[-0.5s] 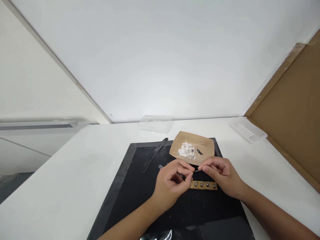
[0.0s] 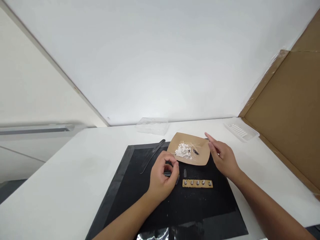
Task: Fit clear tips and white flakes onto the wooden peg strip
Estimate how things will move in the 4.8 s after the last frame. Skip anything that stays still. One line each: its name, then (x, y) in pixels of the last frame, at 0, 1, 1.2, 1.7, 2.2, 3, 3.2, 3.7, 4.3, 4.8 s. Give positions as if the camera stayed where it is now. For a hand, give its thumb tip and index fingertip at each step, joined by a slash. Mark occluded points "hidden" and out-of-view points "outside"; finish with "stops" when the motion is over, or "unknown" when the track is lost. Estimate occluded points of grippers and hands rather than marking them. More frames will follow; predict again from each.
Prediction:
black nail file: (152, 155) (152, 155) (152, 155) (154, 148) (171, 137) (183, 147) (186, 146) (186, 148) (189, 147) (189, 149)
clear nail tip: (206, 139) hidden hidden hidden (213, 143) (196, 142) stops
left hand: (177, 162)/(177, 163) (160, 153)/(154, 156) (157, 154)/(151, 157) (151, 152)/(147, 153) (167, 143)/(165, 140) (182, 151)/(185, 152) (183, 152)/(186, 153) (184, 153)/(186, 154) (184, 153)/(186, 145) (185, 154)/(188, 156)
right hand: (211, 143)/(205, 135) (219, 142)/(217, 139) (221, 137)/(221, 139) (216, 139)/(214, 141) (214, 142)/(214, 144) (199, 142)/(197, 145) (197, 142)/(196, 145) (198, 140)/(198, 146) stops

